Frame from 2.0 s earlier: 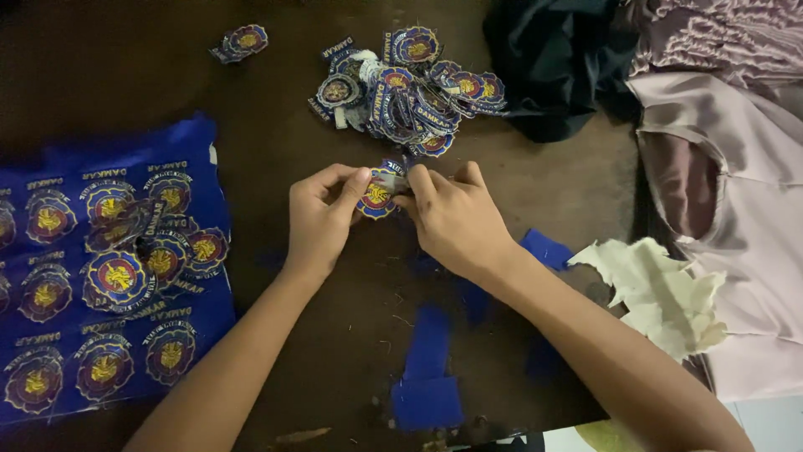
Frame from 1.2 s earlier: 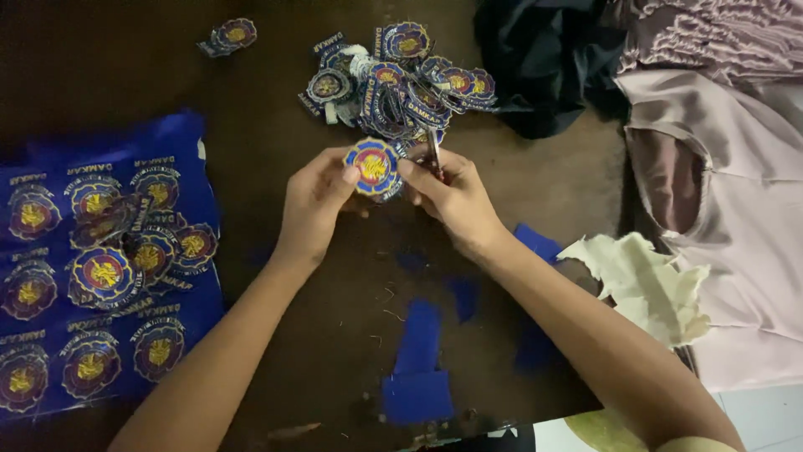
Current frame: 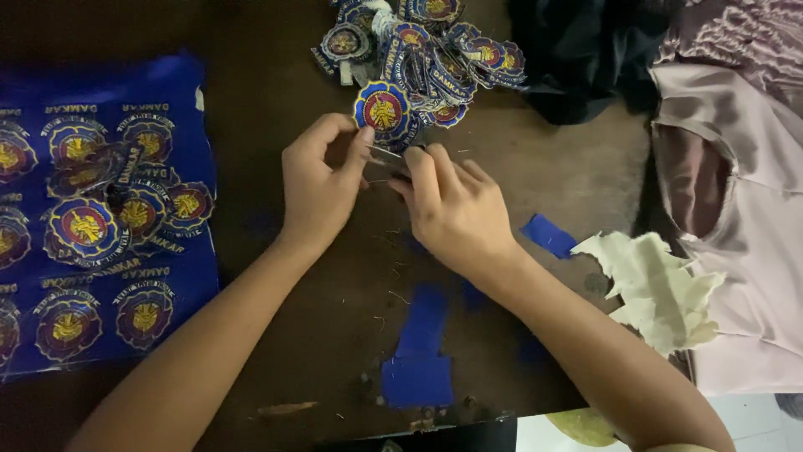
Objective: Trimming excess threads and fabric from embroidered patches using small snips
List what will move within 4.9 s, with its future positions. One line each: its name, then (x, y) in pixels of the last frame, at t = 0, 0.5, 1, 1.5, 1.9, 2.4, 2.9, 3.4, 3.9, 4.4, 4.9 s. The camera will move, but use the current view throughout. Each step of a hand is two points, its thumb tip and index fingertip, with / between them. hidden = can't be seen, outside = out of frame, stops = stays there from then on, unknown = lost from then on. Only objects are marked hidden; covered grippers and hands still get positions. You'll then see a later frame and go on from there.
small metal thread snips: (398, 161) (404, 147) (404, 148) (406, 145) (398, 144) (398, 144) (410, 138) stops
right hand: (397, 172)/(414, 152) (409, 158)/(420, 144) (413, 162)/(419, 152) (405, 162)/(423, 150) (407, 161)/(415, 152) (401, 166)/(412, 154) (415, 152)/(428, 137) (419, 148)/(425, 139) (411, 154)/(422, 142) (408, 154)/(420, 145) (407, 162)/(421, 154)

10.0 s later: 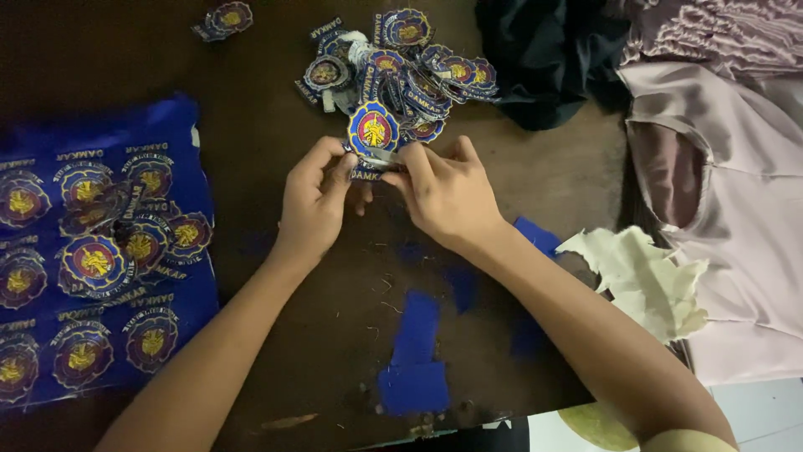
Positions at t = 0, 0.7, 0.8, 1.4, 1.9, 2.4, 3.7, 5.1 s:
left hand: (347, 156)/(358, 167) (346, 157)/(355, 165) (346, 156)/(356, 167) (347, 158)/(355, 172) (346, 160)/(356, 173) (343, 158)/(348, 173) (346, 157)/(352, 170) (358, 165)/(343, 152)
right hand: (387, 173)/(405, 164) (389, 172)/(404, 164) (390, 173)/(403, 164) (386, 174)/(406, 165) (388, 175)/(402, 168) (385, 179)/(398, 171) (383, 178)/(403, 171) (384, 178)/(397, 150)

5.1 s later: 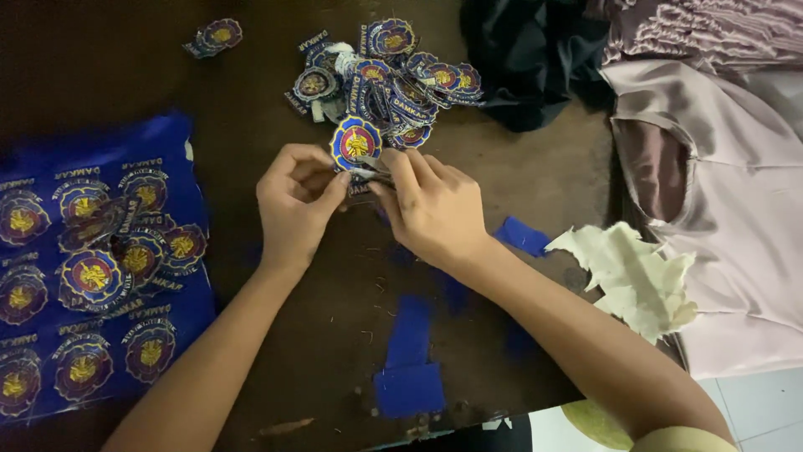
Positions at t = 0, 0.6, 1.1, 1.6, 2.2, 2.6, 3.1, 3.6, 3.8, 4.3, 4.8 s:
blue, red and yellow embroidered patch: (358, 151) (355, 152) (355, 151) (361, 157) (356, 152) (361, 151) (367, 160) (378, 169) (375, 168) (372, 169) (359, 156)
small metal thread snips: (379, 173) (376, 174) (375, 172) (373, 177) (374, 174) (375, 173) (409, 152) (425, 168) (423, 168) (422, 169) (375, 189)
left hand: (347, 174)/(333, 161) (348, 174)/(336, 155) (348, 174)/(333, 153) (352, 179)/(342, 159) (350, 174)/(336, 155) (351, 176)/(339, 156) (355, 178)/(342, 161) (313, 152)/(340, 159) (348, 166)/(352, 164) (332, 157)/(337, 158) (340, 159)/(340, 169)
right hand: (373, 185)/(384, 157) (376, 180)/(385, 163) (376, 179)/(383, 161) (373, 184)/(381, 163) (376, 182)/(383, 166) (388, 180)/(387, 177) (383, 168)/(402, 145) (393, 161)/(401, 166) (389, 164)/(401, 168) (388, 167)/(403, 170) (360, 205)/(388, 173)

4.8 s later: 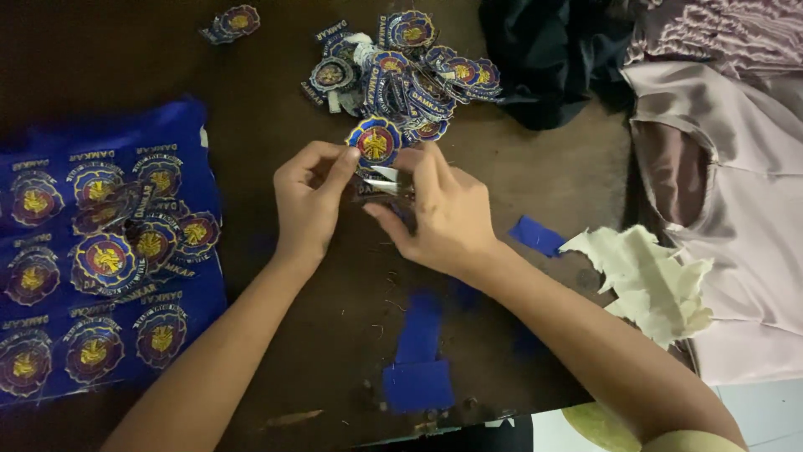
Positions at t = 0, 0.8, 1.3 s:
blue, red and yellow embroidered patch: (375, 149) (387, 152) (393, 148)
left hand: (356, 151)/(356, 162) (364, 158)/(371, 161) (371, 162)/(377, 162)
right hand: (375, 199)/(406, 167) (391, 178)/(399, 164) (407, 171)/(398, 163)

